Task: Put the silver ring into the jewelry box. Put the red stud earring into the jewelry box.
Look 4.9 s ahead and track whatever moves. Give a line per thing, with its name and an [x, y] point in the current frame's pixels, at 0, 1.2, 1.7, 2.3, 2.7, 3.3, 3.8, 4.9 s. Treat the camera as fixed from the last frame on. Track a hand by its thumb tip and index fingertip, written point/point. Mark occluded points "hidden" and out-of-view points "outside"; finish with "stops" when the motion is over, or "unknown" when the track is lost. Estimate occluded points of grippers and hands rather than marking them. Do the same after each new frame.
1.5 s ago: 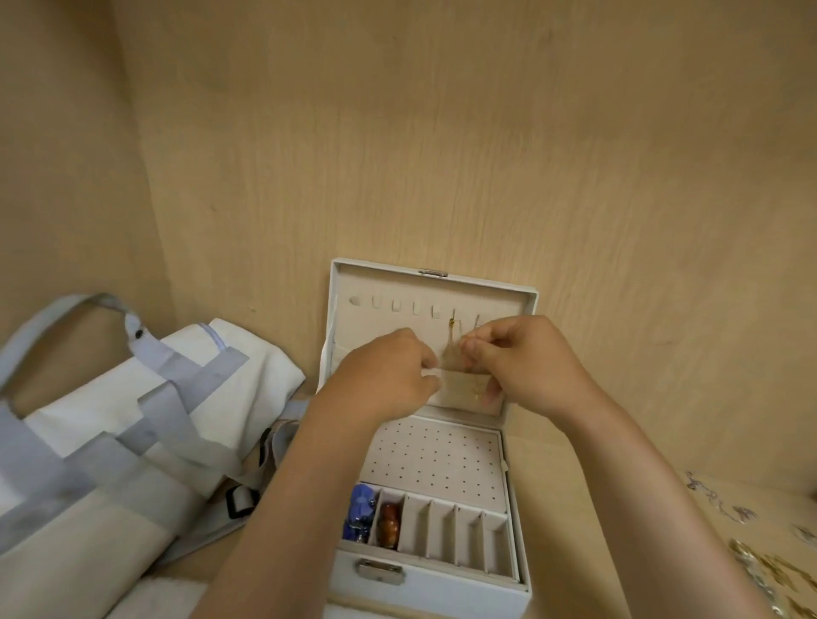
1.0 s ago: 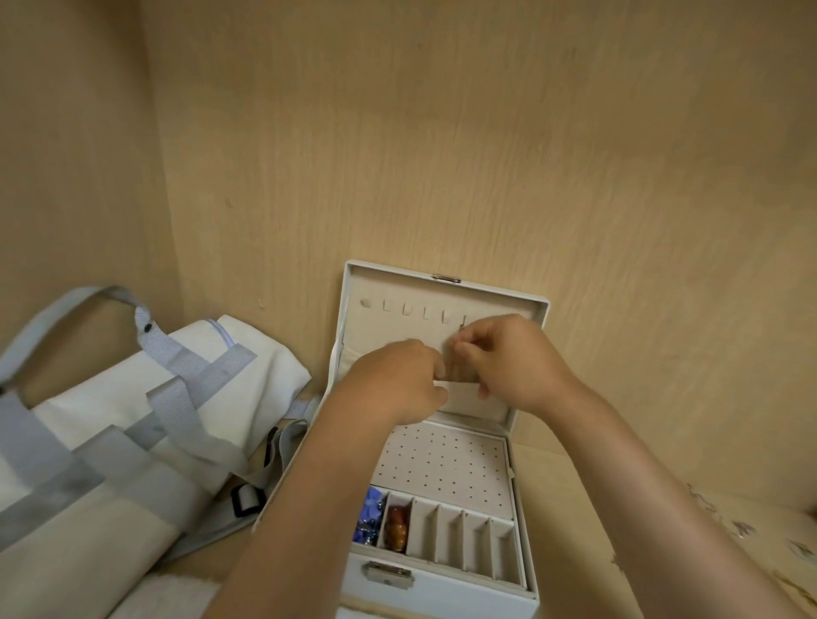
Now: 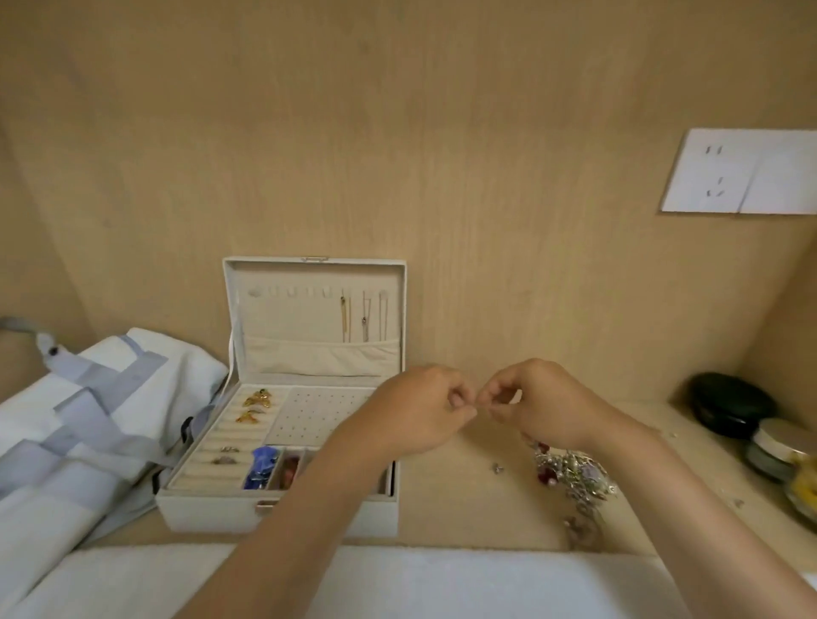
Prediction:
silver ring: [498, 468] [495, 408] [450, 393] [310, 370] [286, 414] [276, 427] stops
left hand: [476, 409]/[476, 405] [487, 400]/[490, 412] [445, 390]/[448, 401] [272, 391]/[284, 392] [260, 427]/[275, 420] [255, 425]/[268, 416] [262, 422]/[275, 407] [530, 434]/[538, 427]
right hand: [489, 413]/[480, 412] [502, 413]/[498, 408] [457, 395]/[454, 383] [313, 372]/[301, 365] [282, 418]/[282, 415] [288, 424]/[273, 422] [283, 425]/[282, 422] [541, 445]/[539, 443]

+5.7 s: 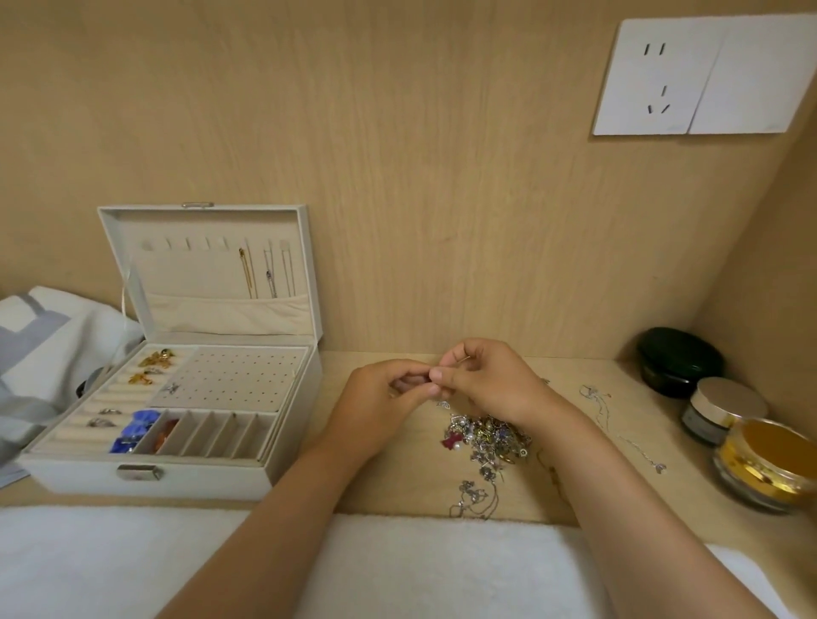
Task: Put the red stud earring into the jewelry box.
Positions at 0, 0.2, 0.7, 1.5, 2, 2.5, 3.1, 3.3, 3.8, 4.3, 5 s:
red stud earring: [430, 375] [414, 372] [423, 355] [217, 359] [155, 356] [147, 342] [152, 342] [151, 337] [170, 335] [188, 349] [201, 355]
red stud earring: [452, 440] [452, 440] [446, 436] [285, 341] [198, 340] [201, 347] [201, 353] stops
left hand: [439, 388]/[444, 374] [422, 378]/[424, 364] [429, 358]/[434, 347] [223, 363]/[231, 348] [162, 357]/[174, 339] [151, 345]/[156, 327] [160, 347]/[156, 326] [161, 341]/[153, 332] [162, 331]/[167, 327] [157, 328]/[173, 325] [171, 363]/[202, 339]
right hand: [431, 374]/[440, 372] [447, 429]/[439, 414] [440, 458]/[431, 438] [289, 345]/[274, 340] [197, 343]/[190, 343] [197, 350]/[191, 345] [200, 353]/[193, 350] [189, 344]/[164, 316] [164, 341]/[159, 333] [189, 350]/[181, 346] [199, 359]/[195, 353]

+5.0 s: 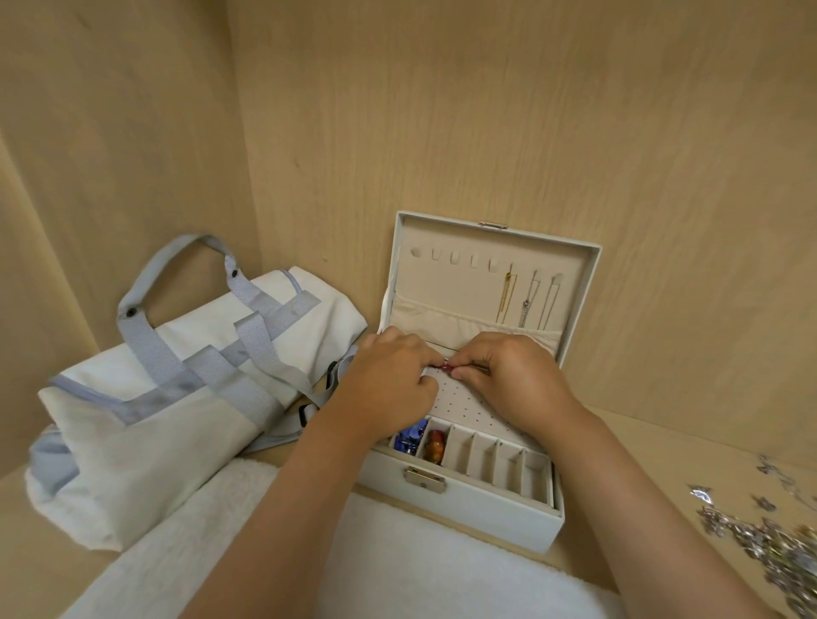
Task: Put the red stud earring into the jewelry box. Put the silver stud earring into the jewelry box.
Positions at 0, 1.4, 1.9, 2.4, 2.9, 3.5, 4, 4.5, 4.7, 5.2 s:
silver stud earring: [701, 493] [701, 493] [694, 487] [704, 463] [674, 455] [558, 403] [453, 355] [414, 363] [415, 357] [440, 348]
silver stud earring: [710, 519] [710, 519] [710, 519] [710, 519] [715, 526] [678, 449] [493, 379] [436, 379] [447, 386] [451, 387]
left hand: [429, 369]/[449, 351] [679, 433]/[692, 432] [687, 485]/[696, 473] [722, 483]/[727, 469] [694, 463]/[694, 467] [690, 414]/[685, 408] [462, 363]/[461, 349] [415, 367]/[421, 349] [420, 362]/[431, 344] [444, 350]/[436, 335]
right hand: [449, 371]/[443, 364] [723, 462]/[709, 456] [704, 490]/[692, 486] [717, 465]/[718, 472] [720, 541]/[710, 523] [690, 454]/[683, 439] [494, 386]/[493, 378] [439, 385]/[435, 381] [449, 383]/[439, 371] [442, 369]/[439, 343]

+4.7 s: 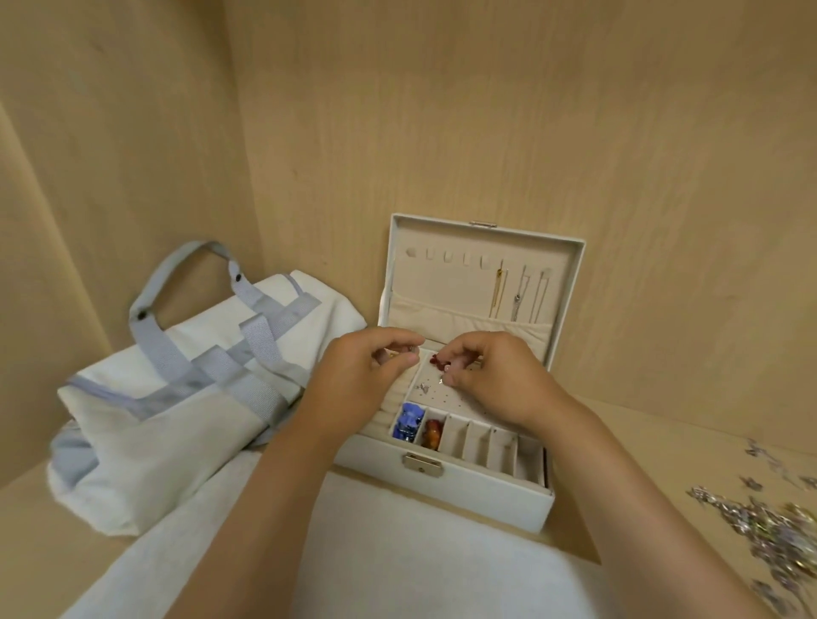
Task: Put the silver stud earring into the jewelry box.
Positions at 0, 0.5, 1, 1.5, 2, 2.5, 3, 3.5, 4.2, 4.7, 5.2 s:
silver stud earring: [411, 350] [435, 341] [466, 336] [445, 358] [429, 369] stops
silver stud earring: [443, 378] [446, 379] [446, 379] hidden hidden hidden [433, 344] [441, 338] [439, 372] [435, 373] [440, 379]
left hand: [416, 354]/[426, 337] [438, 343]/[430, 329] [444, 351]/[452, 352] [415, 330]/[420, 336] [401, 332]/[416, 324] [409, 341]/[415, 332] [425, 331]/[432, 333] [430, 331]/[447, 333] [417, 375]/[436, 360] [422, 376]/[436, 355] [433, 379]/[447, 353]
right hand: [445, 375]/[435, 364] [436, 360]/[433, 335] [466, 339]/[467, 333] [448, 353]/[445, 355] [434, 360]/[434, 366] [429, 368]/[422, 369] [427, 353]/[429, 336] [444, 342]/[445, 331] [441, 370]/[439, 368] [442, 378]/[439, 383] [455, 373]/[444, 369]

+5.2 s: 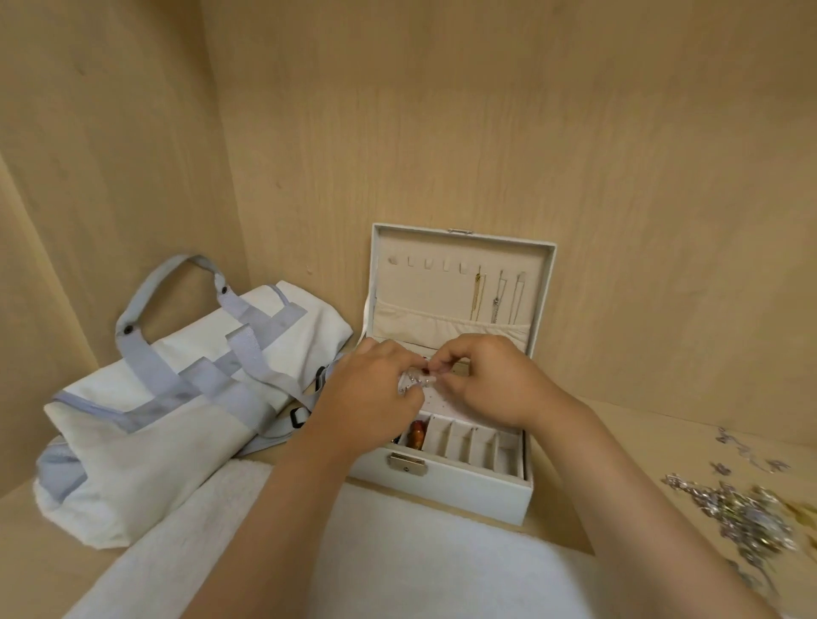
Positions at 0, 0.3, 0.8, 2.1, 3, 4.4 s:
silver stud earring: hidden hidden hidden hidden [691, 467] [422, 348]
silver stud earring: [721, 468] [721, 468] [721, 468] [733, 407] [643, 427] [412, 353]
left hand: [417, 382]/[430, 356] [512, 381]/[521, 368] [689, 446]/[703, 448] [757, 415]/[760, 408] [658, 435]/[663, 434] [417, 358]/[426, 354]
right hand: [438, 374]/[428, 372] [554, 374]/[541, 370] [737, 457]/[718, 450] [800, 399]/[787, 420] [682, 465]/[677, 466] [425, 355]/[427, 346]

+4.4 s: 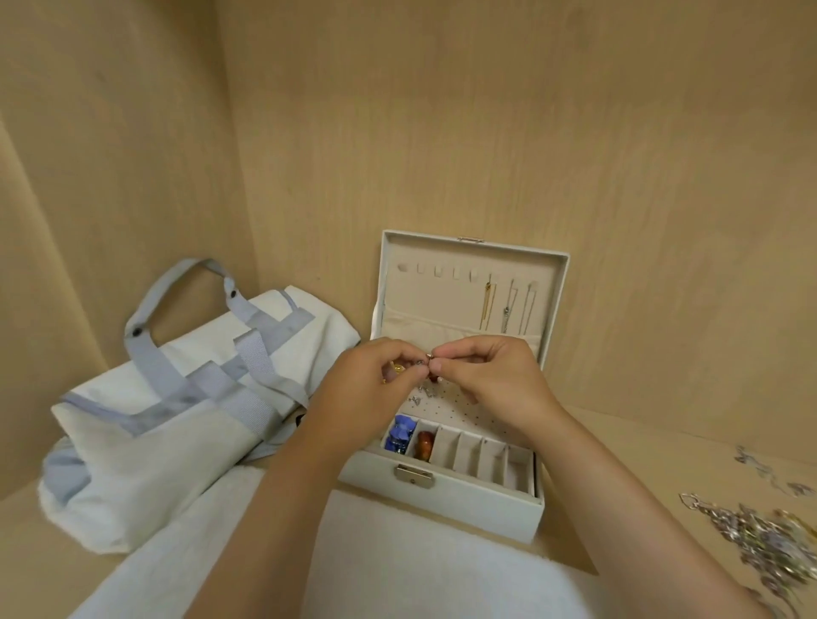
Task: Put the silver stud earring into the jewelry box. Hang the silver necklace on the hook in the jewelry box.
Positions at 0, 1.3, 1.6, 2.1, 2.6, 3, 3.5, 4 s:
silver stud earring: [430, 357] [438, 404] stops
silver stud earring: [420, 362] [428, 371] [431, 362] [468, 387] [459, 405] [459, 410] stops
left hand: [425, 367]/[434, 363] [419, 376]/[422, 357] [430, 368]/[428, 345] [434, 386]/[455, 387] [441, 401]/[458, 404] [441, 401]/[453, 402] [480, 397]/[498, 388] [707, 450]/[722, 448]
right hand: [433, 364]/[435, 355] [435, 382]/[431, 357] [432, 367]/[434, 353] [469, 389]/[465, 384] [461, 408]/[461, 404] [469, 408]/[461, 409] [517, 406]/[506, 397] [768, 463]/[760, 457]

